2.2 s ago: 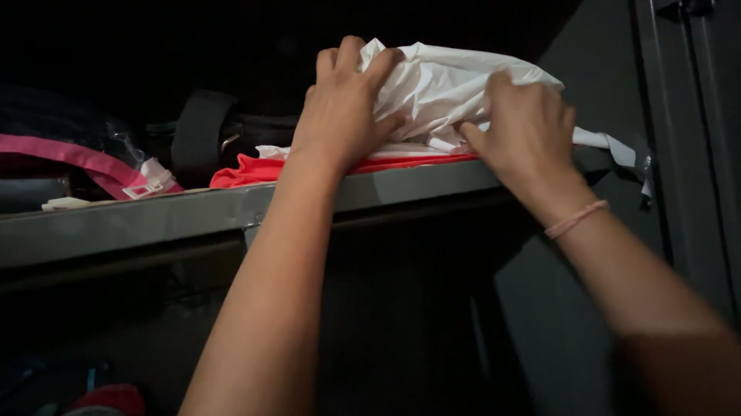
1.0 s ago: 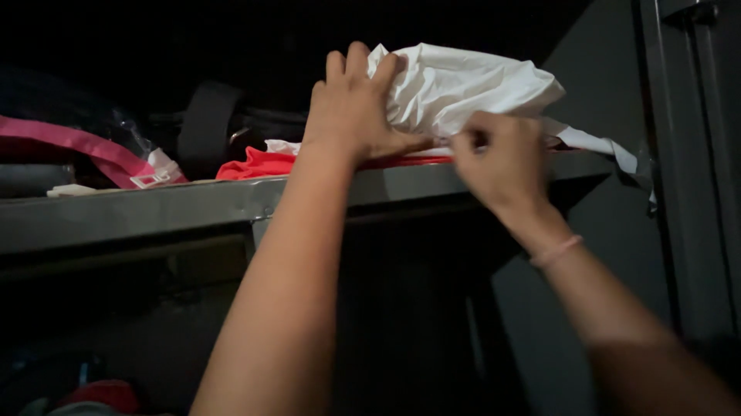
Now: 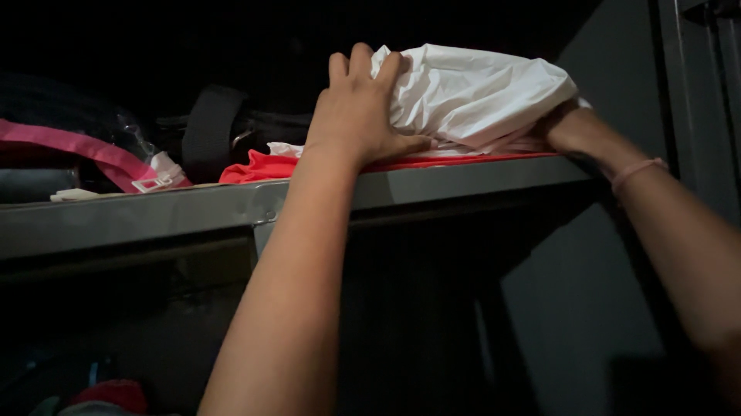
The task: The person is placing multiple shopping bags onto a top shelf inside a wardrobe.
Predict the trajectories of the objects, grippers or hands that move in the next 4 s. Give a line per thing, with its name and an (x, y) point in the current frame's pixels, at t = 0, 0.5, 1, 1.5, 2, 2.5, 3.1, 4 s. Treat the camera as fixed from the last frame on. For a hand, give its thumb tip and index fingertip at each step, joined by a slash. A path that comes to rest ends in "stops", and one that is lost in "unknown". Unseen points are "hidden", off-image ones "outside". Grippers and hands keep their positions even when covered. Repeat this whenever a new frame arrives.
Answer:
white plastic bag: (472, 96) (467, 99) (461, 103) (462, 103) (455, 105) (451, 109) (450, 111) (469, 106)
left hand: (421, 147)/(399, 61) (421, 150)/(400, 64) (425, 115)/(401, 74) (403, 99)/(382, 65) (355, 95)/(362, 67) (356, 79)/(349, 67) (337, 73)/(342, 71) (428, 130)/(418, 35)
right hand: (542, 119)/(539, 110) (539, 121)/(538, 120) (525, 85)/(531, 59) (539, 95)/(537, 80) (543, 112)/(543, 91) (568, 103)/(562, 87) (570, 104)/(569, 88) (568, 100)/(559, 97)

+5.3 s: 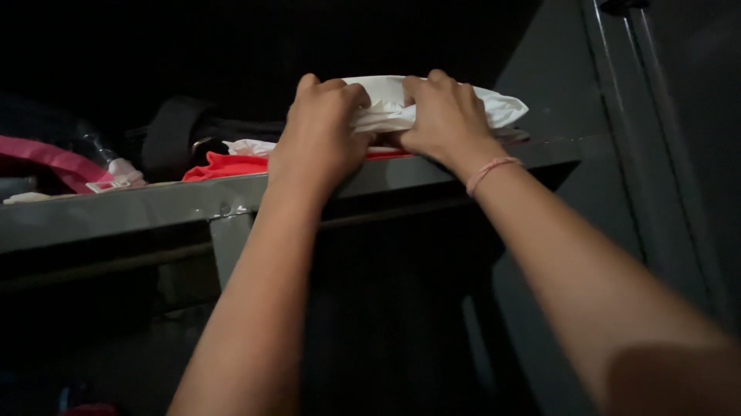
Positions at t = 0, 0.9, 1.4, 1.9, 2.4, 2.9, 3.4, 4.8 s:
white plastic bag: (405, 104) (408, 104) (410, 99) (413, 102) (414, 109) (413, 106) (418, 105) (428, 112)
left hand: (364, 139)/(364, 104) (318, 112)/(329, 100) (349, 131)/(349, 108) (360, 130)/(343, 115) (359, 138)/(350, 112) (362, 134)/(354, 114) (377, 136)/(359, 119) (327, 115)/(337, 102)
right hand: (404, 134)/(410, 101) (456, 120)/(461, 101) (421, 122)/(423, 106) (435, 126)/(434, 112) (519, 117)/(506, 112) (519, 96)/(507, 92) (474, 123)/(474, 90) (529, 111)/(531, 106)

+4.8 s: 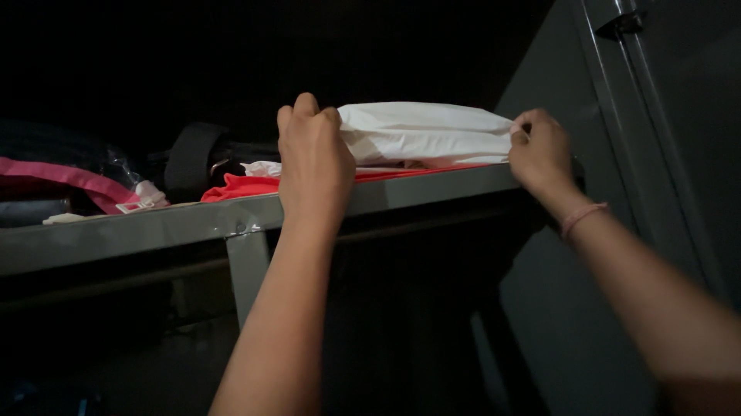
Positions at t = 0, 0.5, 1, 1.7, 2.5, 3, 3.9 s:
white plastic bag: (419, 134) (417, 135) (416, 136) (418, 133) (415, 131) (416, 123) (406, 126)
left hand: (325, 139)/(335, 127) (336, 145)/(340, 141) (344, 149)/(346, 144) (371, 153)/(346, 148) (374, 150)/(350, 151) (398, 159)/(376, 107) (411, 203)/(378, 143)
right hand: (513, 131)/(515, 126) (452, 149)/(453, 107) (433, 141)/(432, 121) (500, 143)/(499, 123) (490, 145)/(486, 144) (482, 146)/(492, 129) (484, 143)/(503, 138)

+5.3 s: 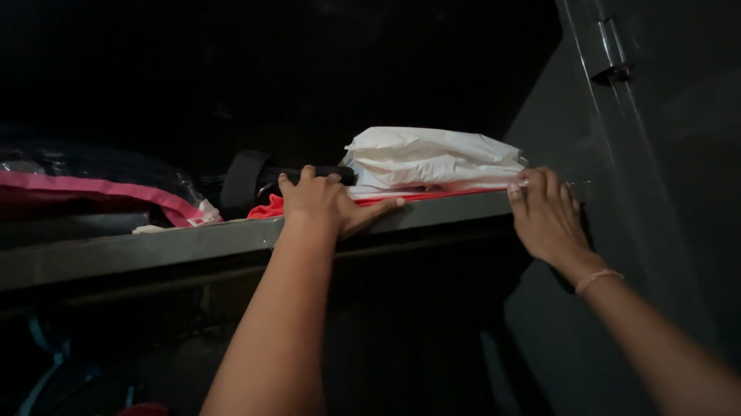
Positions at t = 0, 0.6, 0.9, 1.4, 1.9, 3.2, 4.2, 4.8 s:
white plastic bag: (434, 157) (439, 162) (434, 163) (435, 166) (435, 166) (448, 164) stops
left hand: (399, 206)/(339, 190) (397, 203)/(349, 157) (393, 205)/(362, 145) (388, 206)/(369, 200) (387, 210)/(360, 171) (401, 279)/(387, 201) (457, 380)/(406, 301) (665, 414)/(608, 301)
right hand: (515, 188)/(520, 177) (518, 190)/(527, 170) (494, 184)/(497, 161) (491, 185)/(492, 166) (504, 200)/(522, 186) (421, 238)/(430, 191) (415, 334)/(402, 287) (609, 373)/(586, 281)

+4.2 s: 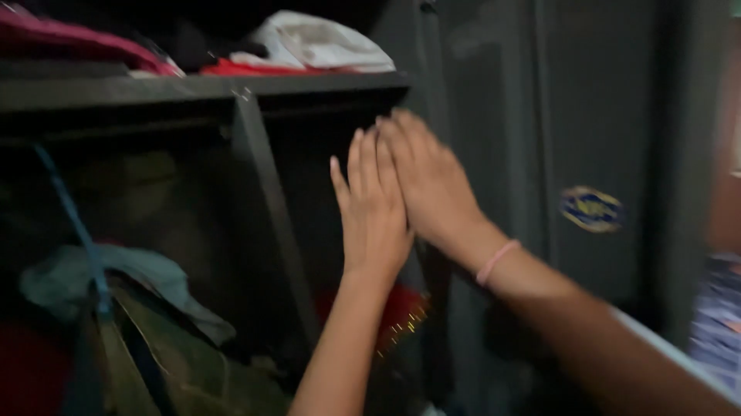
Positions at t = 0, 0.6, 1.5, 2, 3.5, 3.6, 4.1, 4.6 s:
left hand: (406, 210)/(381, 137) (551, 224)/(558, 147) outside outside outside outside outside outside
right hand: (388, 167)/(384, 122) (536, 197)/(553, 130) outside outside outside outside outside outside

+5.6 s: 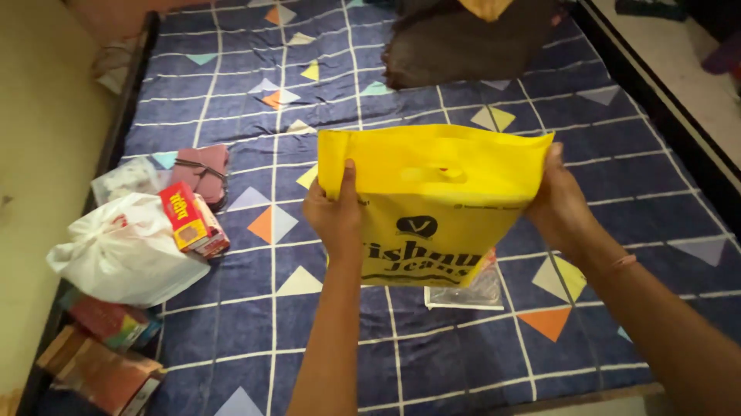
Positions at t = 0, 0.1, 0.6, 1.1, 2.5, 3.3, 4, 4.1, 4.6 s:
yellow Vishnu Jeans shopping bag: (420, 229) (412, 230) (290, 255) outside hidden hidden hidden hidden hidden
left hand: (348, 163)/(353, 173) (330, 165)/(336, 179) (51, 229)/(90, 221) unknown
right hand: (552, 149)/(507, 147) (520, 152)/(497, 159) (383, 135)/(379, 144) outside unknown

